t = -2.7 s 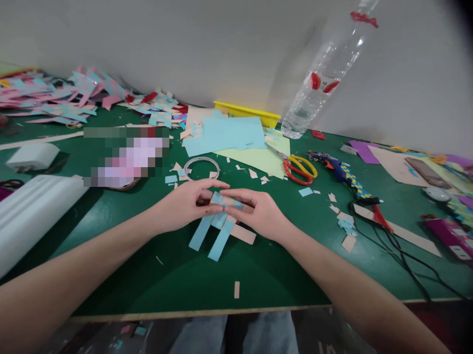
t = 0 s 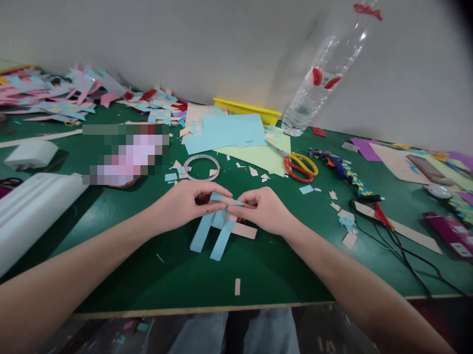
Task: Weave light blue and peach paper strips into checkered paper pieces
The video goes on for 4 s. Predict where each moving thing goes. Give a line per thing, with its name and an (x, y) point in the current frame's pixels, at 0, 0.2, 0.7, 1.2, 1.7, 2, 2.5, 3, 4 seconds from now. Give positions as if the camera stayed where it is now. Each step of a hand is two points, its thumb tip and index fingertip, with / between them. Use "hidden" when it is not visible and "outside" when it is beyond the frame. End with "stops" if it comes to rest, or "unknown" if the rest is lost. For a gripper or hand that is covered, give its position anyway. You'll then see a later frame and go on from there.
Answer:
light blue and peach woven paper piece: (222, 217) (223, 218) (222, 219) (222, 217) (223, 214) (224, 216) (224, 217) (226, 214) (230, 204)
left hand: (227, 206)/(229, 200) (227, 206)/(229, 202) (227, 207)/(230, 204) (229, 218)/(230, 185) (229, 220)/(231, 191) (229, 221)/(224, 212) (229, 219)/(220, 221) (229, 215)/(223, 214) (222, 195)/(225, 184)
right hand: (225, 213)/(234, 218) (226, 212)/(234, 219) (226, 212)/(232, 220) (228, 204)/(231, 209) (228, 206)/(227, 201) (226, 210)/(234, 214) (224, 212)/(240, 218) (230, 202)/(232, 207) (235, 191)/(236, 195)

